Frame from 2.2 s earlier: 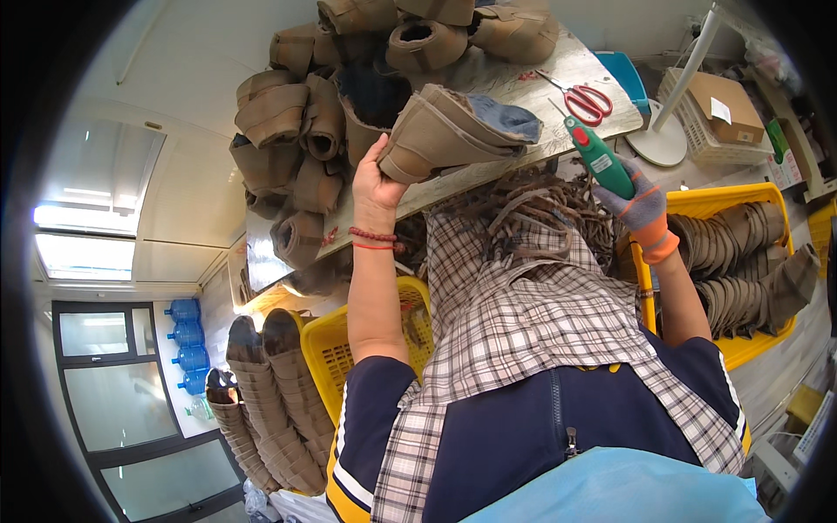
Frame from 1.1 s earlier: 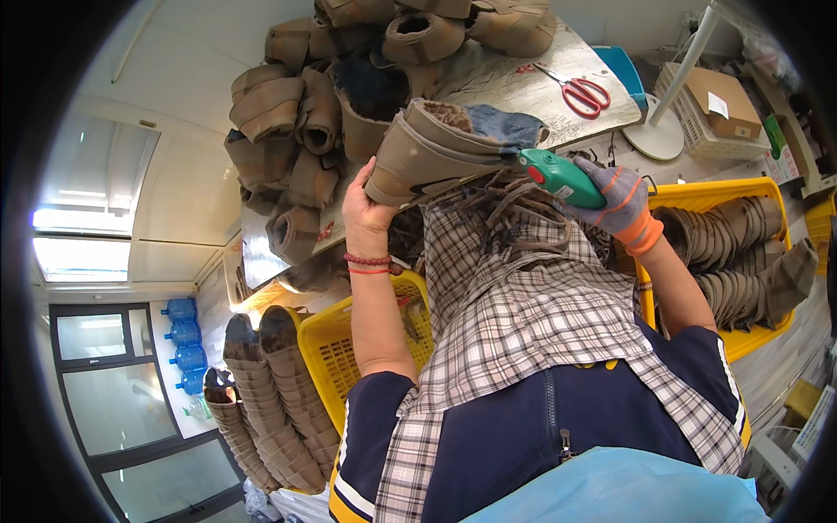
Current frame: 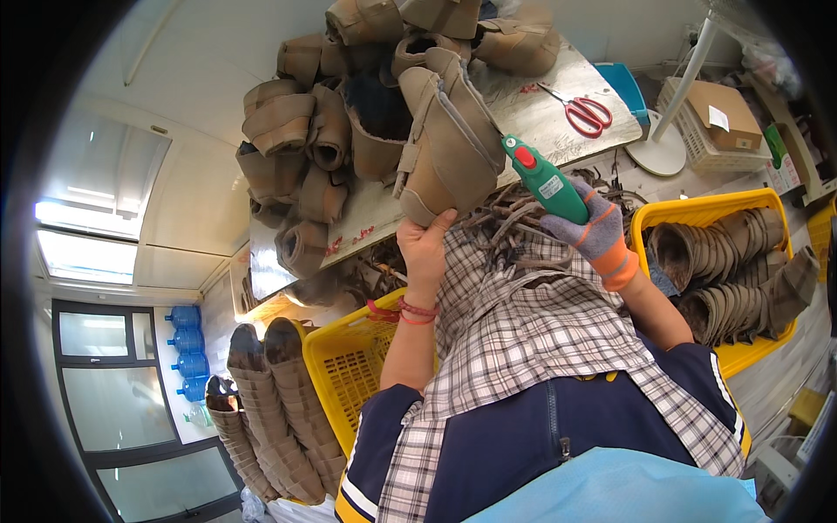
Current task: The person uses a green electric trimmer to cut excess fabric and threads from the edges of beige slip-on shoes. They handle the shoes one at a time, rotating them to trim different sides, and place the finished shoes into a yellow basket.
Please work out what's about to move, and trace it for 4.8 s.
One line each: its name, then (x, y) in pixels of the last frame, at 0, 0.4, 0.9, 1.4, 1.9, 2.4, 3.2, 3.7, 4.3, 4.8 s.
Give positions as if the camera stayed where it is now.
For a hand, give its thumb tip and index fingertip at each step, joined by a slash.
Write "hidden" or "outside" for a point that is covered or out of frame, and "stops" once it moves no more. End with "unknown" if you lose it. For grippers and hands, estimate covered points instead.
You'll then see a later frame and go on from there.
green electric trimmer: (545, 180) (563, 166) (590, 143) (615, 152) (587, 159) (541, 175) (557, 194) (542, 197) (533, 186) (555, 162)
beige shoe upper: (471, 105) (474, 72) (511, 89) (344, 54) (312, 58) stops
beige shoe upper: (438, 154) (447, 142) (475, 158) (305, 89) (194, 129) (359, 156) (433, 166) (437, 154) (428, 138) (448, 117)
left hand: (450, 210)/(444, 189) (468, 222)/(469, 208) (464, 245)/(478, 222) (300, 110)/(287, 104) (229, 137)/(221, 136) (291, 185)/(301, 162) (370, 174)/(389, 157) (376, 171)/(391, 149) (428, 192)/(422, 159) (460, 204)/(464, 181)
right hand: (543, 224)/(554, 181) (557, 204)/(563, 182) (587, 175)/(585, 171) (617, 178)/(616, 187) (586, 191)/(592, 175) (555, 206)/(567, 153) (571, 222)/(575, 173) (551, 231)/(557, 178) (537, 232)/(543, 178) (551, 206)/(558, 175)

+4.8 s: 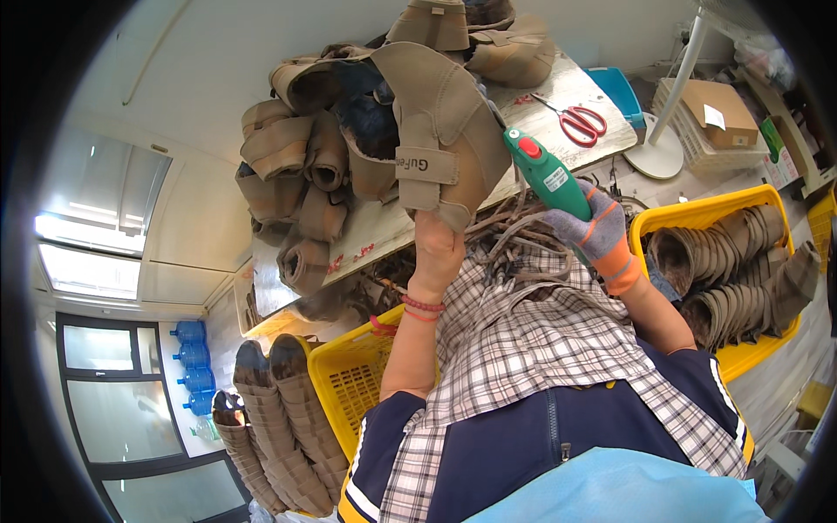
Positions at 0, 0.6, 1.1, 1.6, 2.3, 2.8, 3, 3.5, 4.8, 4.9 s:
green electric trimmer: (547, 177) (581, 148) (539, 131) (529, 122) (536, 135) stops
beige shoe upper: (442, 135) (441, 147) (263, 56) hidden hidden hidden hidden hidden hidden hidden
stack of beige shoe uppers: (683, 258) (683, 258) (683, 258) (683, 258) (683, 258) (687, 259) (683, 263) (685, 264) (736, 232) (650, 187)
left hand: (457, 220)/(460, 197) (443, 228)/(442, 202) (255, 48)/(237, 45) (467, 192)/(453, 168) (513, 262)/(529, 241) (513, 263)/(530, 227) (523, 262)/(545, 235) (528, 262)/(544, 242) (535, 207)/(540, 181) (520, 180)/(501, 142)
right hand: (546, 219)/(552, 188) (575, 181)/(579, 171) (544, 151)/(561, 130) (538, 145)/(548, 117) (688, 267)/(715, 264) (688, 294)/(675, 275) (682, 298)/(681, 282) (682, 294)/(678, 279) (745, 254)/(743, 240) (699, 210)/(692, 184)

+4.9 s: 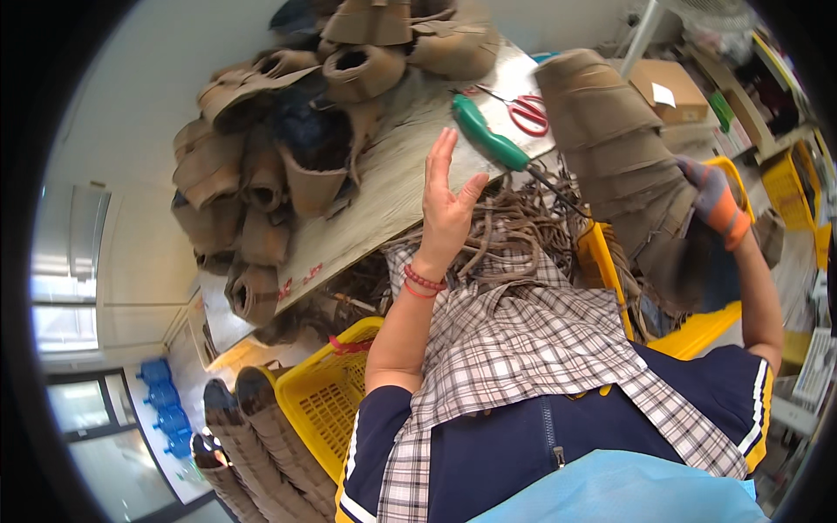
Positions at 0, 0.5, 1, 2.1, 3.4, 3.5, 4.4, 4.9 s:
green electric trimmer: (488, 135) (488, 135) (488, 135) (521, 161) (502, 183) (500, 186) (465, 197) (450, 183)
stack of beige shoe uppers: (625, 170) (418, 153) (393, 169) (430, 110) stops
beige shoe upper: hidden hidden (497, 60) (531, 107) stops
beige shoe upper: hidden hidden hidden (309, 249) (341, 189) (345, 191) (331, 168) (323, 162)
left hand: (479, 174)/(455, 133) (381, 247)/(361, 238) (379, 253)/(363, 235) (325, 301)/(304, 284) (261, 235)/(267, 209) (262, 232)/(268, 206) (293, 230)/(285, 189) (362, 232)/(355, 214)
right hand: (674, 189)/(664, 163) (429, 75)/(396, 93) (520, 45)/(512, 13) (523, 184)/(534, 179) (521, 212)/(533, 166) (520, 217)/(530, 167) (485, 240)/(491, 187) (466, 234)/(472, 182)

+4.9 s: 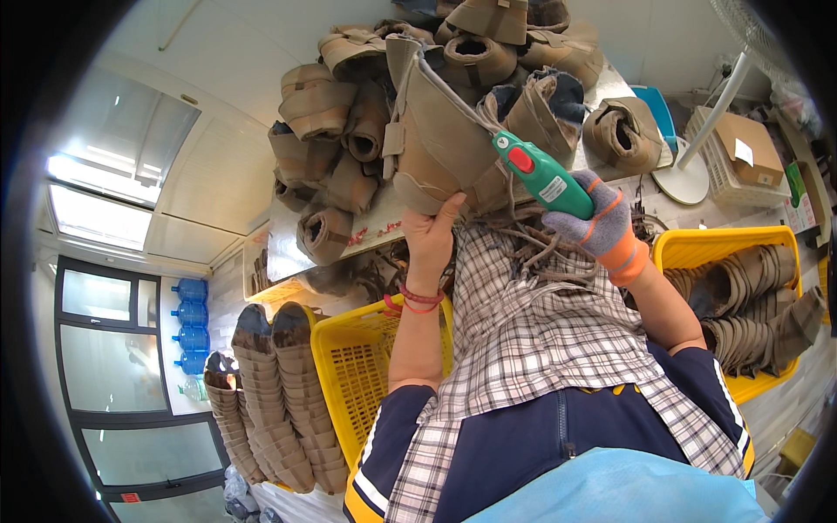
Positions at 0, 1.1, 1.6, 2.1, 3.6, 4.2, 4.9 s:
green electric trimmer: (544, 177) (647, 141) (650, 173) (602, 187) (544, 219) (522, 222) (548, 173)
beige shoe upper: (438, 133) (434, 68) hidden hidden hidden hidden hidden
beige shoe upper: hidden hidden (467, 174) (425, 176) (427, 188) (410, 169) (425, 134)
left hand: (457, 200)/(455, 183) (436, 154)/(422, 119) (440, 192)/(426, 198) (416, 207)/(401, 188) (343, 211)/(354, 191) (379, 223)/(366, 184) (455, 225)/(464, 203)
right hand: (543, 223)/(557, 183) (651, 175)/(638, 179) (653, 204)/(648, 207) (603, 218)/(612, 209) (556, 254)/(562, 211) (535, 266)/(541, 218) (546, 220)/(558, 195)

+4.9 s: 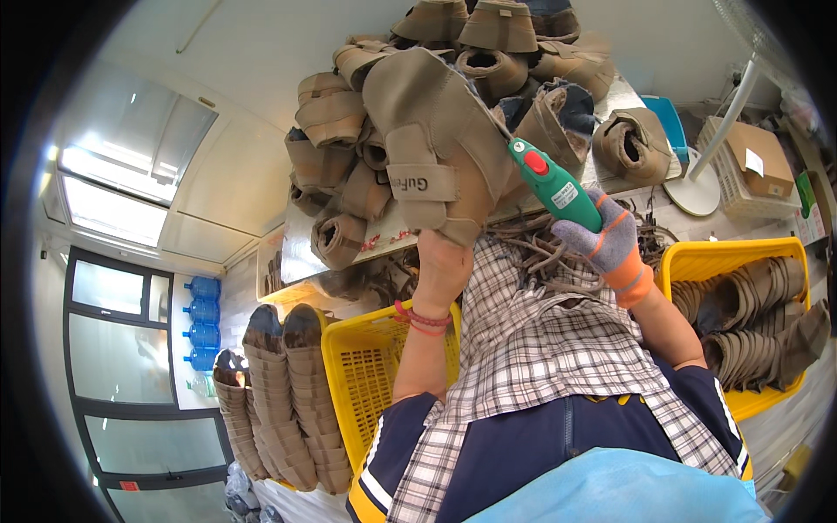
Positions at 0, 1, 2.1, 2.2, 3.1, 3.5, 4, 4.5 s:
green electric trimmer: (555, 184) (656, 184) (568, 210) (568, 209) (553, 222) (532, 232) (522, 217) (539, 195)
beige shoe upper: (438, 144) (362, 24) stops
beige shoe upper: hidden (497, 177) (406, 195) (420, 195) (439, 197) (419, 200) (412, 181) (417, 155)
left hand: (465, 233)/(474, 213) (411, 122)/(398, 121) (333, 223)/(348, 200) (344, 220)/(358, 199) (364, 215)/(380, 195) (354, 235)/(367, 205) (413, 252)/(398, 225) (453, 242)/(454, 227)
right hand: (553, 231)/(566, 206) (654, 212)/(651, 218) (572, 241)/(586, 205) (573, 238)/(585, 204) (559, 256)/(570, 218) (541, 270)/(551, 226) (530, 267)/(540, 218) (541, 245)/(556, 208)

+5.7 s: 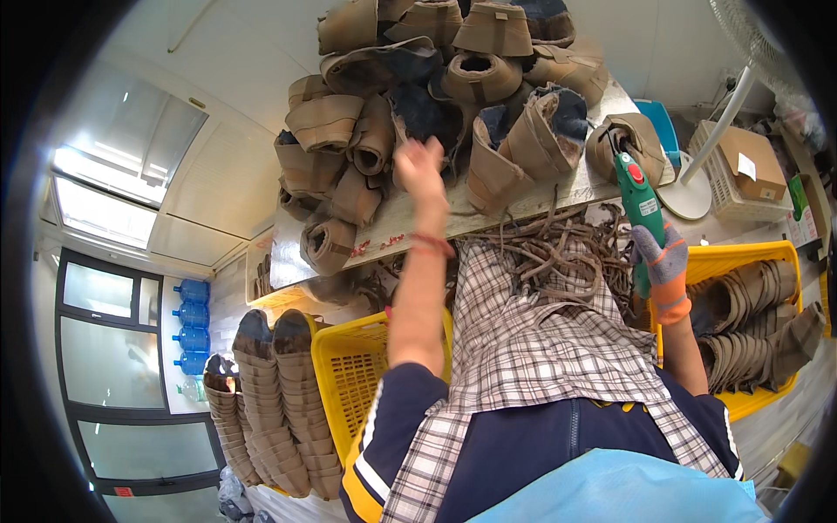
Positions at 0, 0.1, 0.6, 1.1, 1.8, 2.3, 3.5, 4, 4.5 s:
green electric trimmer: (638, 196) (637, 197) (599, 217) (578, 226) (559, 234) (539, 237) (574, 176) (626, 201) (643, 202)
stack of beige shoe uppers: (530, 146) (530, 146) (530, 146) (530, 146) (530, 146) (530, 146) (530, 146) (530, 146) (555, 147)
beige shoe upper: (494, 173) (494, 173) (441, 180) (449, 194) (464, 196) (434, 182) (474, 173) (313, 19) (315, 46)
left hand: (432, 142)/(418, 143) (475, 194)/(466, 195) (379, 188)/(392, 177) (371, 204)/(387, 188) (387, 203)/(406, 187) (389, 231)/(386, 199) (486, 269)/(504, 245) (280, 29)/(291, 33) (567, 195)/(560, 192)
right hand: (634, 228)/(637, 222) (633, 228)/(637, 223) (594, 248)/(614, 221) (579, 252)/(599, 226) (563, 264)/(577, 228) (541, 276)/(554, 235) (573, 218)/(582, 205) (619, 231)/(623, 222) (634, 229)/(639, 225)

